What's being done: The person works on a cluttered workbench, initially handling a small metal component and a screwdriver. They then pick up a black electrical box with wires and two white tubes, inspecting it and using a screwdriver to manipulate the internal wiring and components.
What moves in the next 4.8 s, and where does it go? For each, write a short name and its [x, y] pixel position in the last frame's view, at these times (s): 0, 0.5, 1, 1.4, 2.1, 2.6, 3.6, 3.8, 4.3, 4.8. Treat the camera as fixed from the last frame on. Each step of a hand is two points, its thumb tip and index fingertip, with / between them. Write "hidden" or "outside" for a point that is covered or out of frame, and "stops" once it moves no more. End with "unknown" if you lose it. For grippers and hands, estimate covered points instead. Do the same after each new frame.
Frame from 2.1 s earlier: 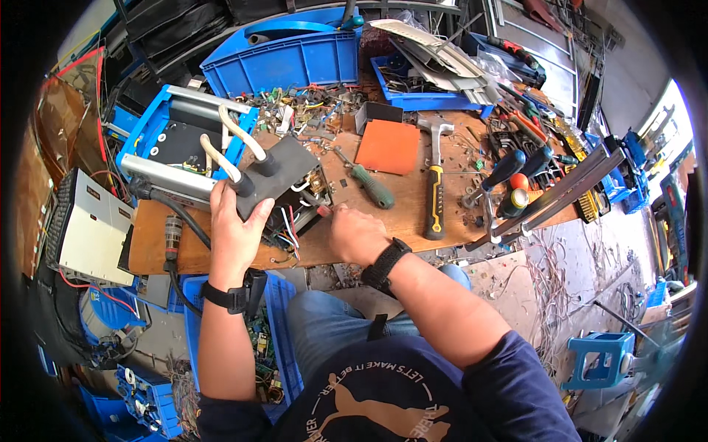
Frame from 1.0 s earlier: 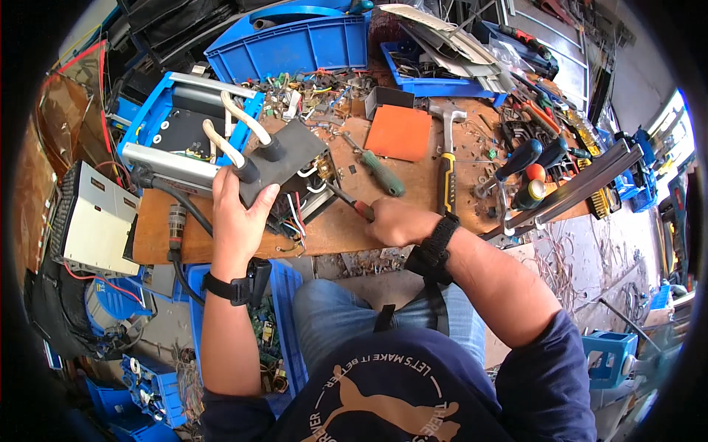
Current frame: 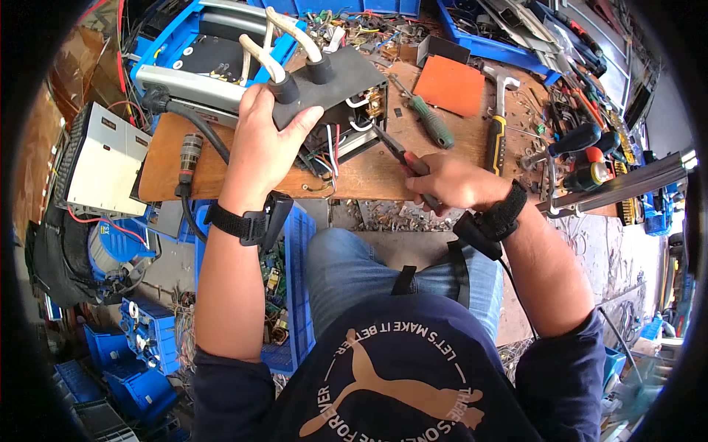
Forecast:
black electrical box with two white tubes: [330, 107] [334, 105] [329, 89] [325, 90] [327, 89] [332, 90] [360, 71] [359, 70] [346, 84] [345, 89]
red-handled long-nose pliers: [413, 165] [416, 160] [399, 147] [404, 126] [395, 149] [392, 169] [405, 141] [412, 133] [402, 124] [420, 132]
left hand: [316, 110]/[286, 86] [319, 109]/[291, 86] [317, 85]/[292, 71] [304, 63]/[277, 74] [309, 72]/[275, 77] [327, 88]/[288, 74] [364, 74]/[307, 53] [366, 72]/[308, 56] [324, 71]/[269, 74] [323, 87]/[273, 71]
right hand: [412, 186]/[419, 189] [416, 182]/[427, 182] [398, 173]/[413, 181] [404, 150]/[423, 159] [396, 175]/[401, 185] [382, 191]/[379, 192] [395, 152]/[403, 163] [417, 149]/[423, 147] [411, 132]/[419, 132] [428, 151]/[432, 148]

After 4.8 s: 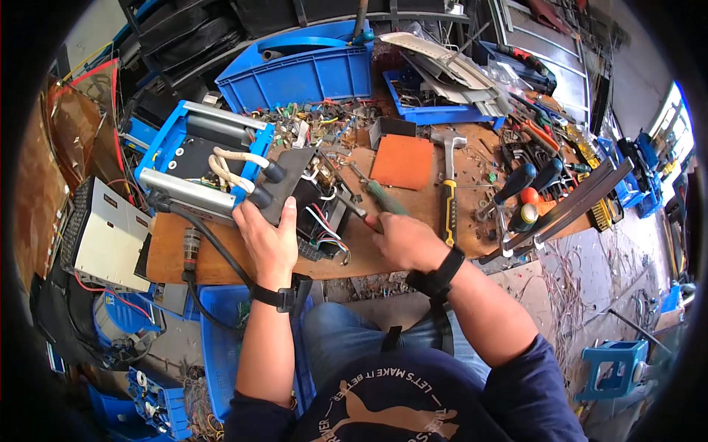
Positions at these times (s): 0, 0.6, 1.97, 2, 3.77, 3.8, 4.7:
black electrical box with two white tubes: [304, 199] [312, 198] [323, 199] stops
left hand: [287, 202]/[249, 190] [304, 209]/[265, 192] [296, 205]/[274, 191] stops
right hand: [378, 236]/[384, 230] [374, 237]/[380, 227] [396, 230]/[397, 228] [396, 230]/[396, 228] [377, 223]/[385, 220] [378, 220]/[386, 218] [386, 223]/[393, 223]

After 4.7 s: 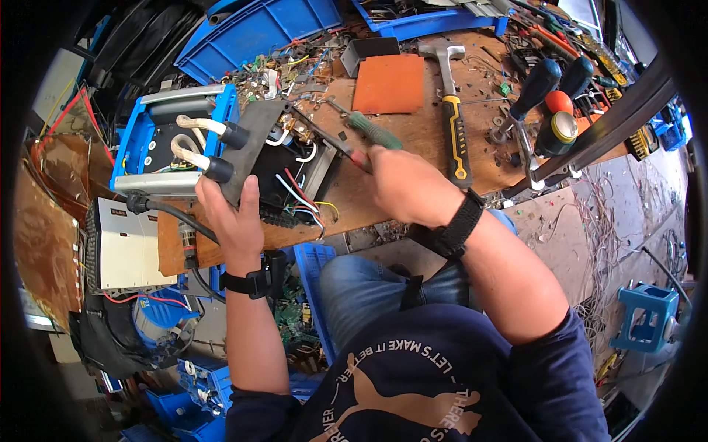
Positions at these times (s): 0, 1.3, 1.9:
black electrical box with two white tubes: [277, 159] [268, 160] [257, 178]
red-handled long-nose pliers: [358, 159] [341, 165] [361, 190]
left hand: [252, 176]/[224, 168] [240, 175]/[218, 170] [258, 187]/[221, 185]
right hand: [366, 171]/[378, 169] [343, 185]/[354, 173] [357, 211]/[362, 210]

